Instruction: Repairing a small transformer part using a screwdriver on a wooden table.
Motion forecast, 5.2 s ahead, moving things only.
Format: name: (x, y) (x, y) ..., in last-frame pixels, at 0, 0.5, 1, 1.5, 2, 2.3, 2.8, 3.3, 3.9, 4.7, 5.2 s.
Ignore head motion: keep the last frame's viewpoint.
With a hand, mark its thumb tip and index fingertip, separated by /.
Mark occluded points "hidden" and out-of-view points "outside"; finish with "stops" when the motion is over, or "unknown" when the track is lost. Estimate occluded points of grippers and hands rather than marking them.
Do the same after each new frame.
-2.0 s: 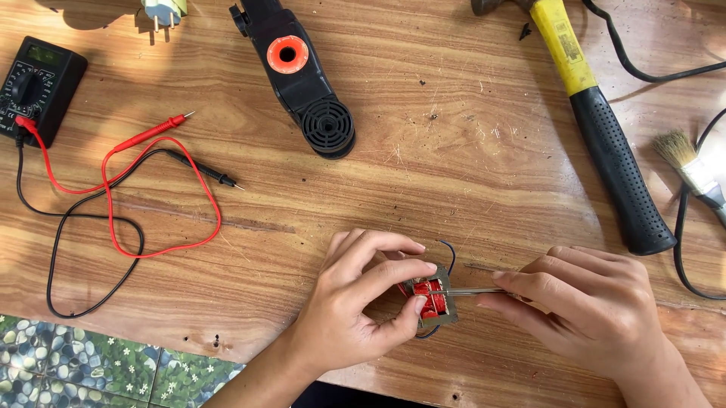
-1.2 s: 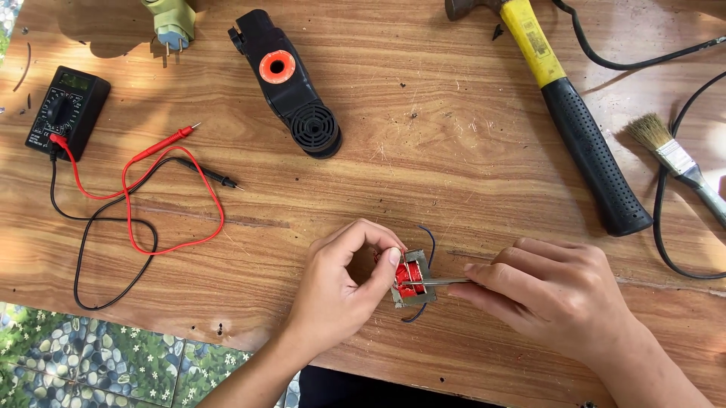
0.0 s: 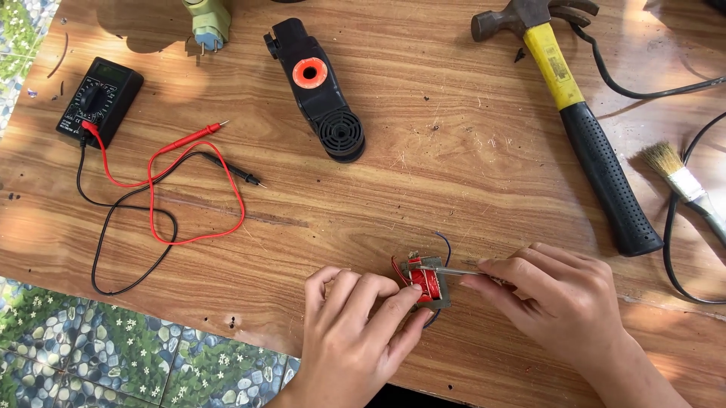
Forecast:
thin metal screwdriver: (485, 275) (487, 284) (488, 289) (492, 289) (486, 281) (478, 277) (481, 276) (503, 295) stops
left hand: (430, 308)/(420, 290) (426, 314)/(420, 308) (424, 308)/(421, 307) (430, 309)/(425, 294) (429, 306)/(420, 312) (424, 303)/(412, 311) (441, 325)/(416, 300) (442, 312)/(421, 311) (444, 322)/(428, 319) (443, 311)/(429, 311) (433, 304)/(431, 297)
right hand: (464, 277)/(488, 270) (468, 289)/(492, 282) (464, 297)/(495, 295) (465, 292)/(503, 299) (471, 280)/(507, 290) (463, 279)/(497, 288) (471, 282)/(495, 281) (488, 298)/(508, 295) (481, 300)/(504, 295) (485, 297)/(519, 301) (484, 297)/(506, 294)

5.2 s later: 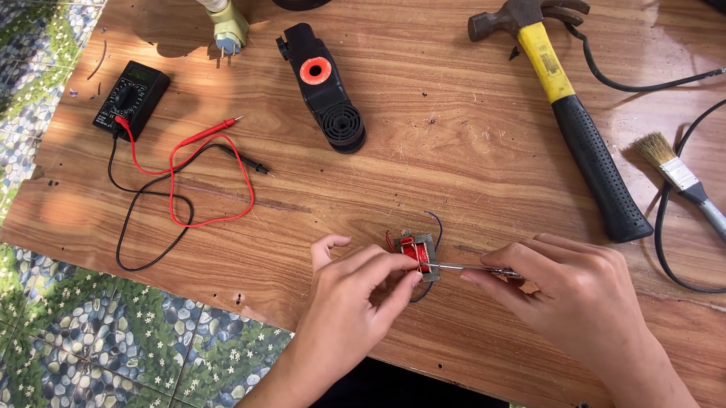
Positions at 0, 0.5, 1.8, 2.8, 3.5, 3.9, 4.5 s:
thin metal screwdriver: (481, 269) (478, 269) (482, 277) (477, 273) (440, 275) (477, 262) (482, 262)
left hand: (418, 277)/(417, 270) (420, 268)/(414, 274) (411, 276)/(408, 276) (409, 275)/(405, 277) (409, 277)/(408, 278) (410, 275)/(408, 276) (417, 283)/(395, 236)
right hand: (467, 272)/(488, 269) (463, 271)/(495, 273) (454, 275)/(515, 293) (457, 269)/(495, 273) (462, 279)/(470, 301) (454, 271)/(486, 264) (463, 270)/(481, 263)

